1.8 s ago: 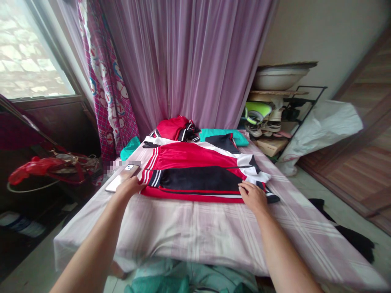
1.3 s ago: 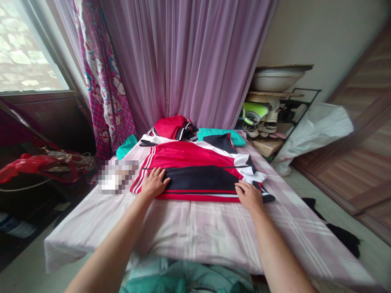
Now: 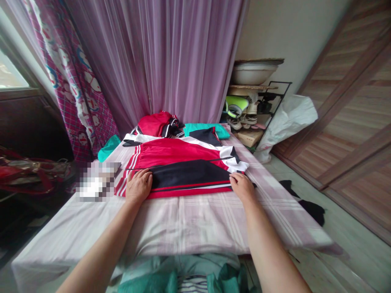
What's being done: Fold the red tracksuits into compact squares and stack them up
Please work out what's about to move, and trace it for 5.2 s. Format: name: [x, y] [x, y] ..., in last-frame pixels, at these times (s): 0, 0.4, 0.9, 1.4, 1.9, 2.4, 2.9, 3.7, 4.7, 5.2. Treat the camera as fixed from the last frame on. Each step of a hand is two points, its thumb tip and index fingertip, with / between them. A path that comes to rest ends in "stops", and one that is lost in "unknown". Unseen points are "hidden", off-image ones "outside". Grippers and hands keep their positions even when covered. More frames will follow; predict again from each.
left hand: [151, 176]/[153, 174] [151, 175]/[153, 174] [151, 176]/[153, 175] [151, 176]/[153, 175] [151, 176]/[153, 175] [151, 176]/[153, 175] [151, 176]/[153, 175] [150, 162]/[149, 164] [143, 151]/[141, 155] [142, 162]/[144, 160]
right hand: [230, 177]/[226, 176] [233, 178]/[229, 176] [233, 178]/[229, 177] [233, 178]/[229, 177] [232, 178]/[228, 177] [233, 178]/[228, 177] [233, 178]/[228, 177] [222, 155]/[219, 153] [221, 136]/[220, 136] [223, 142]/[220, 141]

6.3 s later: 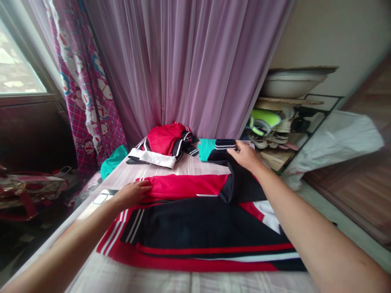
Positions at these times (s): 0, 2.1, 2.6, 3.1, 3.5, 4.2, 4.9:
red, black and white tracksuit jacket: [199, 216] [196, 222] [191, 224] [201, 216] [201, 218] [199, 216] [199, 215]
right hand: [228, 149]/[228, 146] [249, 164]/[252, 165] [260, 167]/[261, 169] unknown

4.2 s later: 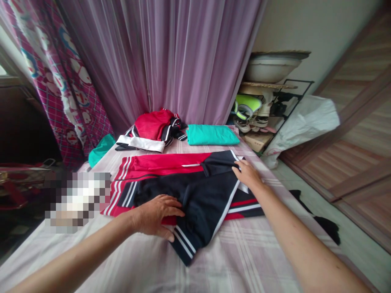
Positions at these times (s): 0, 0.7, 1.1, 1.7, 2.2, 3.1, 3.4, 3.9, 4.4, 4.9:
left hand: [176, 242]/[185, 219] [180, 232]/[188, 232] [138, 162]/[140, 159] [131, 159]/[125, 164] [134, 169]/[130, 164] [162, 170]/[158, 161] [162, 170]/[158, 161] [163, 170]/[158, 161] [158, 168]/[157, 162] [174, 189]/[174, 179]
right hand: [234, 167]/[233, 162] [236, 170]/[230, 167] [240, 173]/[229, 164] [228, 154]/[230, 158] [231, 154]/[231, 155] [220, 159]/[223, 156] [214, 158]/[217, 152] [193, 180]/[193, 170] [197, 185]/[196, 175] [199, 183]/[197, 175]

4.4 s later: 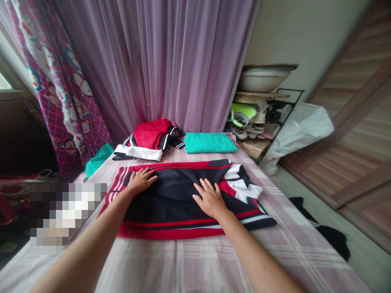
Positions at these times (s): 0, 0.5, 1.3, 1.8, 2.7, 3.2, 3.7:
red, black and white tracksuit jacket: [183, 199] [185, 198] [190, 200] [193, 200] stops
left hand: [155, 178]/[154, 171] [171, 200]/[171, 190] stops
right hand: [194, 195]/[194, 184] [196, 194]/[195, 184] [217, 196]/[214, 186] stops

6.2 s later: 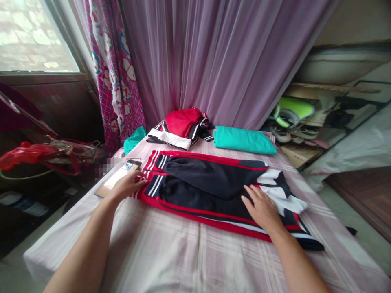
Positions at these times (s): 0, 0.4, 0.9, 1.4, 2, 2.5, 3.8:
red, black and white tracksuit jacket: [216, 194] [213, 191] [213, 191] [212, 190] [211, 189] [210, 189] [208, 192]
left hand: [147, 180]/[143, 178] [173, 183]/[173, 176] [164, 173]/[163, 170] [178, 180]/[178, 175] [182, 190]/[183, 177] [182, 190]/[183, 177] [165, 177]/[167, 171]
right hand: [245, 196]/[243, 187] [244, 195]/[243, 187] [244, 195]/[243, 186] [244, 195]/[243, 186] [258, 191]/[256, 183] [277, 197]/[284, 191] [237, 175]/[231, 171]

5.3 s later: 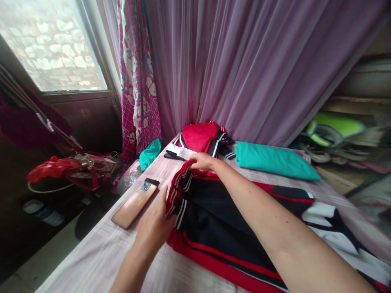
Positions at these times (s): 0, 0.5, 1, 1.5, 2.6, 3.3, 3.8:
red, black and white tracksuit jacket: [229, 228] [271, 234] [274, 232] [271, 235] [251, 224] [240, 226] [257, 234]
left hand: [171, 215]/[165, 185] [253, 232]/[262, 212] [294, 258]/[293, 235] [258, 228]/[253, 211] [209, 193]/[196, 188] [201, 207]/[192, 211] [214, 215]/[205, 216]
right hand: [190, 168]/[188, 167] [259, 180]/[249, 176] [265, 185]/[260, 184] [264, 187]/[260, 183] [265, 162]/[263, 159] [274, 202]/[276, 189] [293, 209]/[288, 205]

